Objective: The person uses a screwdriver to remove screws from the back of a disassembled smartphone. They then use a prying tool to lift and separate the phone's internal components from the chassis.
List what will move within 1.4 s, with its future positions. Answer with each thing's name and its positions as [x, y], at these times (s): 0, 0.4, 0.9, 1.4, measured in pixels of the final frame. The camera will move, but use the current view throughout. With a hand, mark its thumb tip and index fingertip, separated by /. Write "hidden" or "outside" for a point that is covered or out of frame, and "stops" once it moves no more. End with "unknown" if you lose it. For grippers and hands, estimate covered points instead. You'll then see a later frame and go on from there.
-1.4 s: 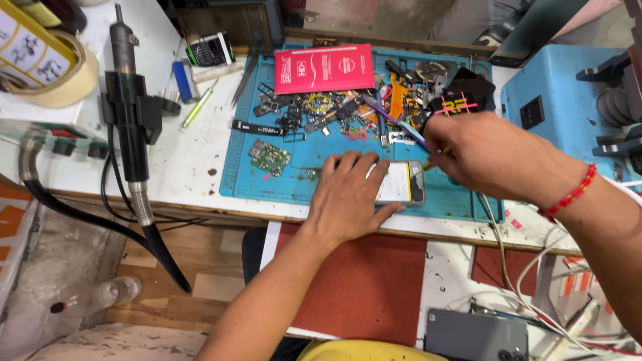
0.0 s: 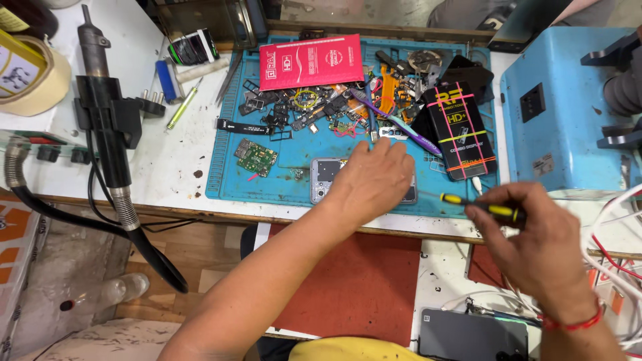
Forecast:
yellow and black screwdriver: [475, 205] [471, 202] [452, 197] [449, 193]
left hand: [402, 175]/[397, 172] [295, 175]/[293, 172] [357, 220]/[346, 169] [355, 226]/[362, 176]
right hand: [472, 210]/[495, 197] [472, 205]/[483, 206] [460, 212]/[472, 213] [457, 224]/[470, 220]

